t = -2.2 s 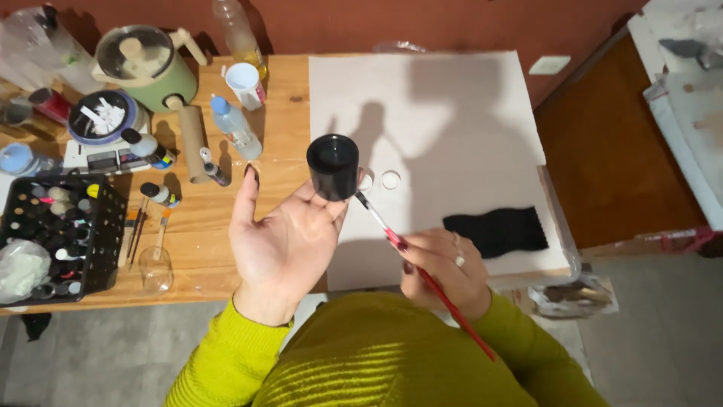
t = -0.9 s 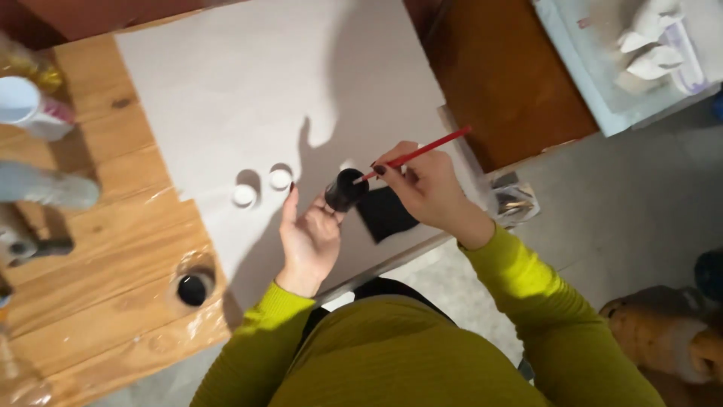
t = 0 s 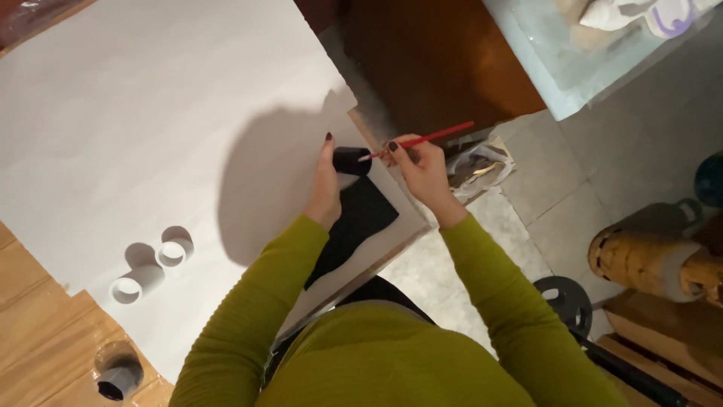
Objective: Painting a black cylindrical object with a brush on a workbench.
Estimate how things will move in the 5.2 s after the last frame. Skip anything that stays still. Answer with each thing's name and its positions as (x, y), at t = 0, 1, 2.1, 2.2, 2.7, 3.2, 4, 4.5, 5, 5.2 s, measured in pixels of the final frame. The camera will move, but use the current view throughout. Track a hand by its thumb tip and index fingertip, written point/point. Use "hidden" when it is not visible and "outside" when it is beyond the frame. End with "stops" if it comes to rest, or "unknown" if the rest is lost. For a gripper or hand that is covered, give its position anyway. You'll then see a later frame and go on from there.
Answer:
red-handled paintbrush: (416, 141) (402, 134) (364, 150) (364, 154) (361, 144) (390, 127) (282, 260) (260, 243) (220, 200) (215, 220)
small white cylindrical holder: (172, 252) (172, 252) (172, 252) (172, 252) (172, 252) (172, 252) (172, 252) (172, 252) (201, 229) (187, 269)
left hand: (326, 139)/(344, 141) (331, 137)/(315, 132) (249, 277)/(266, 263) (249, 277)/(266, 262) (247, 281)/(262, 265) (251, 283)/(264, 268) (132, 378)/(182, 324) outside/(135, 386) (194, 397)/(188, 386) outside/(147, 387)
right hand: (394, 145)/(388, 147) (382, 140)/(377, 138) (353, 151)/(349, 145) (352, 160)/(344, 155) (348, 147)/(340, 143) (367, 131)/(358, 130) (269, 264)/(253, 257) (247, 254)/(240, 242) (217, 233)/(212, 213) (210, 257)/(212, 240)

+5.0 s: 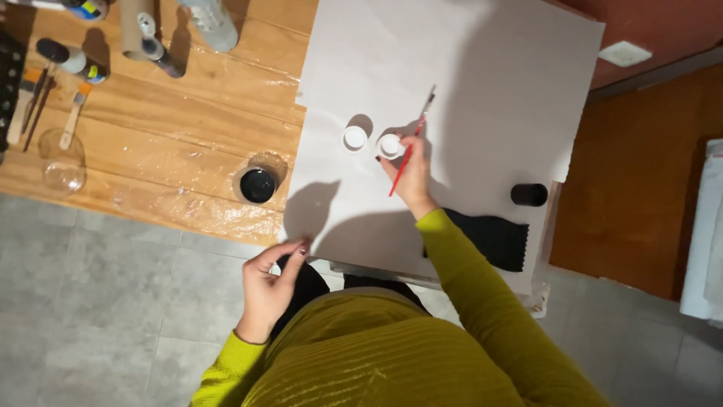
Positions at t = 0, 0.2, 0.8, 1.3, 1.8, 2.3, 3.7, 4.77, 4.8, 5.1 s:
red-handled paintbrush: (413, 140) (434, 149) (367, 197) (306, 178) (369, 215) (260, 293) (274, 336) (249, 342) (249, 340) (261, 338)
small white cylindrical holder: (391, 146) (397, 161) (244, 275) (208, 257) (192, 203) (171, 204) (141, 227) (127, 224) (125, 225) (117, 227)
left hand: (303, 251)/(304, 240) (280, 235)/(289, 212) (193, 248)/(263, 235) (164, 236)/(220, 219) (158, 177)/(207, 152) (117, 177)/(175, 134) (73, 206)/(138, 146) (61, 210)/(125, 145) (59, 211)/(124, 146) (53, 217)/(117, 145)
right hand: (381, 158)/(401, 142) (395, 169)/(418, 159) (343, 203)/(328, 186) (297, 184)/(293, 179) (368, 197)/(356, 193) (232, 257)/(214, 264) (225, 294)/(203, 300) (218, 312)/(203, 310) (218, 312)/(203, 310) (222, 303)/(207, 300)

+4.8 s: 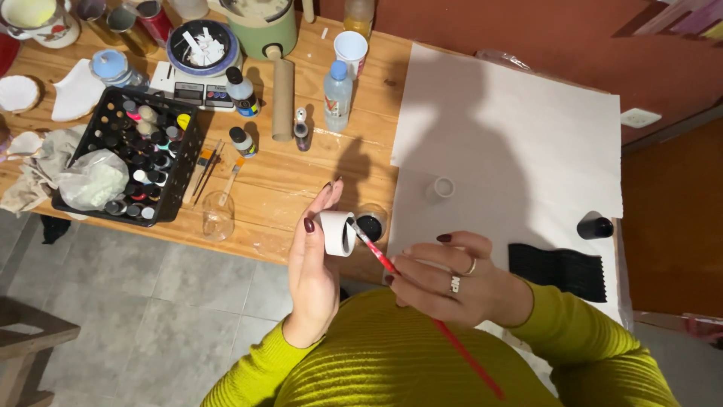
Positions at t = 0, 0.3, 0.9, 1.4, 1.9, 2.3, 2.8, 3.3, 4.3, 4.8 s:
red-handled paintbrush: (427, 309) (438, 304) (444, 289) (463, 272) (447, 291) (465, 289) (461, 305) (468, 307) (468, 324) (472, 323)
small white cylindrical holder: (337, 233) (336, 232) (339, 233) (338, 235) (351, 242) stops
left hand: (308, 221)/(329, 187) (310, 222)/(329, 185) (313, 224)/(334, 187) (311, 223)/(330, 187) (333, 217)/(373, 201) (337, 217)/(379, 204) (325, 216)/(363, 199) stops
right hand: (396, 294)/(398, 284) (401, 286)/(403, 275) (405, 271)/(406, 265) (427, 261)/(421, 260) (409, 271)/(410, 265) (421, 275)/(416, 272) (425, 284)/(420, 281) (432, 290)/(425, 287) (441, 304)/(428, 292) (448, 302)/(437, 294)

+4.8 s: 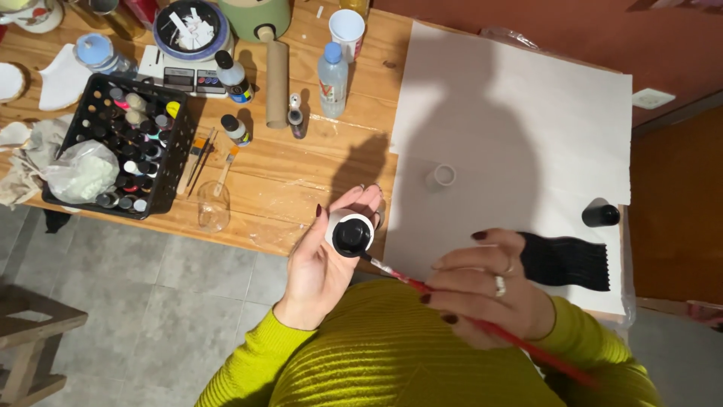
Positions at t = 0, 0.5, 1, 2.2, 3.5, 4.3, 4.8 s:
red-handled paintbrush: (474, 320) (483, 310) (459, 300) (401, 218) (441, 295) (445, 304) (424, 317)
small white cylindrical holder: (350, 233) (351, 234) (353, 238) (300, 245) (334, 246) stops
left hand: (320, 205)/(360, 189) (319, 206)/(361, 188) (325, 209)/(366, 193) (270, 229)/(301, 210) (307, 220)/(343, 206) (304, 221)/(338, 205) (308, 219)/(349, 213)
right hand: (449, 297)/(438, 290) (457, 286)/(446, 283) (425, 280)/(415, 275) (393, 221)/(388, 216) (424, 276)/(413, 270) (426, 289)/(414, 283) (403, 306)/(393, 291)

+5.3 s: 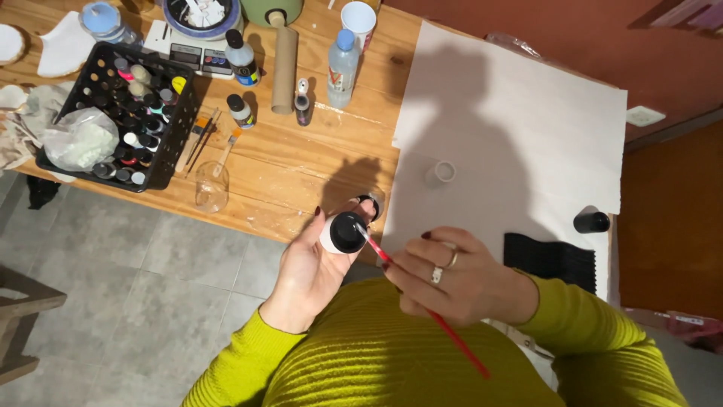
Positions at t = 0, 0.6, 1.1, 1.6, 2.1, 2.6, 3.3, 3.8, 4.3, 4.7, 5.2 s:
red-handled paintbrush: (423, 301) (427, 305) (449, 289) (448, 302) (450, 270) (436, 296) (433, 303) (451, 297) (464, 288) stops
small white cylindrical holder: (345, 232) (343, 233) (344, 234) (346, 232) (343, 231) (343, 228) (351, 232) (353, 240) (354, 244) stops
left hand: (319, 208)/(357, 202) (316, 211)/(346, 197) (317, 211)/(345, 194) (318, 214)/(344, 189) (324, 220)/(339, 185) (314, 212)/(339, 185) (337, 205)/(378, 187) (338, 207)/(382, 195) stops
right hand: (402, 280)/(393, 268) (402, 277)/(396, 268) (429, 269)/(417, 266) (423, 281)/(415, 267) (418, 259)/(410, 254) (406, 272)/(404, 264) (404, 283)/(403, 269) (419, 279)/(409, 269) (427, 275)/(415, 270) stops

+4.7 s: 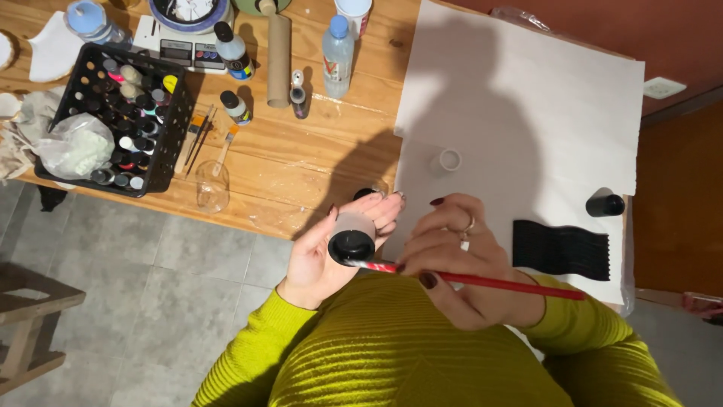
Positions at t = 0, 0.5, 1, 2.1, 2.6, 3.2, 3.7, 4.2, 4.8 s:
red-handled paintbrush: (463, 279) (462, 282) (436, 300) (443, 297) (451, 288) (440, 303) (450, 282) (531, 199) (514, 206)
small white cylindrical holder: (352, 241) (356, 239) (349, 225) (349, 226) (349, 225) (345, 224) (345, 225) (344, 222) (352, 217)
left hand: (333, 207)/(382, 195) (334, 209)/(380, 193) (323, 200)/(362, 179) (321, 200)/(359, 179) (321, 202)/(353, 179) (318, 208)/(341, 177) (318, 209)/(341, 177) (313, 202)/(348, 182) (328, 203)/(362, 195)
right hand: (424, 271)/(411, 267) (426, 271)/(413, 269) (407, 277)/(399, 259) (413, 276)/(400, 265) (419, 262)/(410, 251) (411, 274)/(405, 265) (422, 262)/(412, 250) (539, 195)/(519, 183) (516, 202)/(497, 192)

